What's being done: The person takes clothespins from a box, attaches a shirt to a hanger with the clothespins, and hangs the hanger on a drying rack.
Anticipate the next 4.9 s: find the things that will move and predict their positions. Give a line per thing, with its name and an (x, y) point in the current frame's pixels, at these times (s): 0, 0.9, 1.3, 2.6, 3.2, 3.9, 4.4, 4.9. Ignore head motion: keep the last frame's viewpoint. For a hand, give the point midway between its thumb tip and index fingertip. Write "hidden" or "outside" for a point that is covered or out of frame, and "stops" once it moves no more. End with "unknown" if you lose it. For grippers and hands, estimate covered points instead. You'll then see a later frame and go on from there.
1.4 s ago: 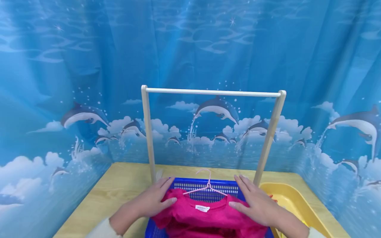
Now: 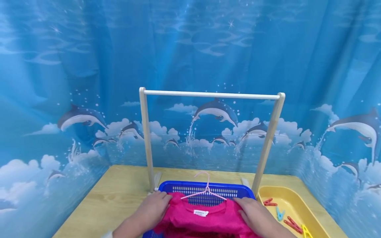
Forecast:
magenta T-shirt: (204, 225) (204, 223) (204, 220) (205, 214) (207, 212) stops
pink wire hanger: (207, 189) (208, 184) (209, 179) (210, 169) (215, 166) (215, 157) (213, 161) (214, 165)
left hand: (170, 202) (169, 200) (169, 196) (167, 187) (168, 183) (165, 174) (164, 177) (169, 180)
right hand: (235, 206) (238, 204) (239, 200) (243, 192) (251, 187) (253, 178) (249, 180) (251, 183)

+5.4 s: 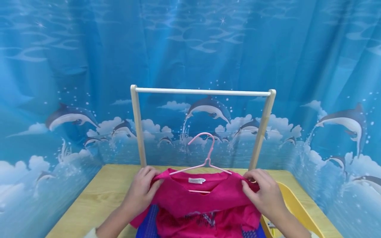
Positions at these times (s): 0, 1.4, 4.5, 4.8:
red clothespin: (283, 217) (283, 217) (284, 218) (277, 202)
right hand: (242, 180) (272, 191) (277, 212) (273, 197)

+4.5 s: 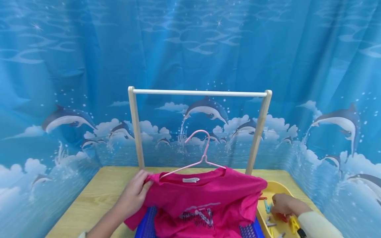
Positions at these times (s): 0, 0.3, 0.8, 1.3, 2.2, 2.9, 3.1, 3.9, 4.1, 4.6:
pink wire hanger: (204, 159) (205, 160) (205, 160) (208, 162) (209, 163) (208, 162) (209, 162) (212, 162) (213, 159) (216, 159)
red clothespin: (282, 217) (275, 202) (269, 182) (268, 180) (266, 181) (264, 165) (258, 163) (225, 167) (213, 169) (179, 175)
right hand: (275, 212) (270, 197) (269, 178) (270, 174) (270, 175) (269, 160) (264, 158) (229, 163) (216, 168) (177, 174)

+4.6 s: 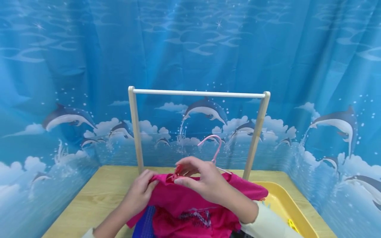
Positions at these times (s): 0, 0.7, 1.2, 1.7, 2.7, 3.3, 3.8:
magenta T-shirt: (196, 210) (194, 210) (192, 211) (192, 211) (191, 210) (186, 210) (197, 209)
red clothespin: (177, 174) (160, 170) (160, 172) (162, 175) (163, 171) (160, 174) (159, 175)
right hand: (175, 173) (155, 173) (155, 175) (159, 177) (158, 174) (185, 192) (232, 184)

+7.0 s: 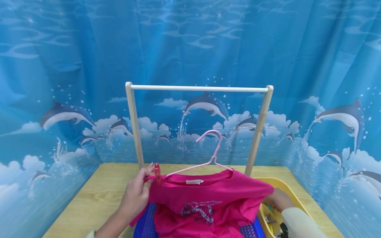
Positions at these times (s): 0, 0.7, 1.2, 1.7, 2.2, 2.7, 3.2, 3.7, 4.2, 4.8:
red clothespin: (158, 173) (158, 173) (158, 173) (157, 173) (158, 173) (156, 173) (155, 174) (154, 174) (153, 172) (151, 170)
light blue clothespin: (270, 206) (273, 199) (275, 194) (271, 182) (266, 169) (257, 168) (250, 175) (249, 177) (249, 179) (246, 182)

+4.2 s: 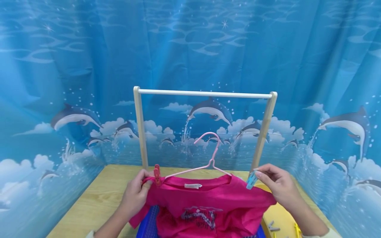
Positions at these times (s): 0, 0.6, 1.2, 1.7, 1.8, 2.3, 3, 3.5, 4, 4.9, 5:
pink wire hanger: (212, 163) (210, 162) (209, 161) (208, 158) (207, 157) (207, 158) (208, 156) (209, 155) (210, 152) stops
red clothespin: (157, 175) (155, 172) (155, 172) (154, 171) (153, 171) (153, 170) (153, 169) (155, 169) (157, 167) stops
light blue clothespin: (252, 180) (250, 183) (250, 182) (249, 178) (249, 178) (247, 176) (249, 175) (250, 175) (251, 173) (255, 171) (255, 170)
left hand: (152, 180) (150, 178) (149, 178) (149, 175) (149, 175) (149, 175) (147, 175) (149, 174) (153, 172) (154, 168) (153, 168)
right hand: (256, 172) (253, 177) (253, 174) (252, 173) (253, 174) (251, 171) (250, 174) (245, 185) (247, 181) (251, 180) (252, 179)

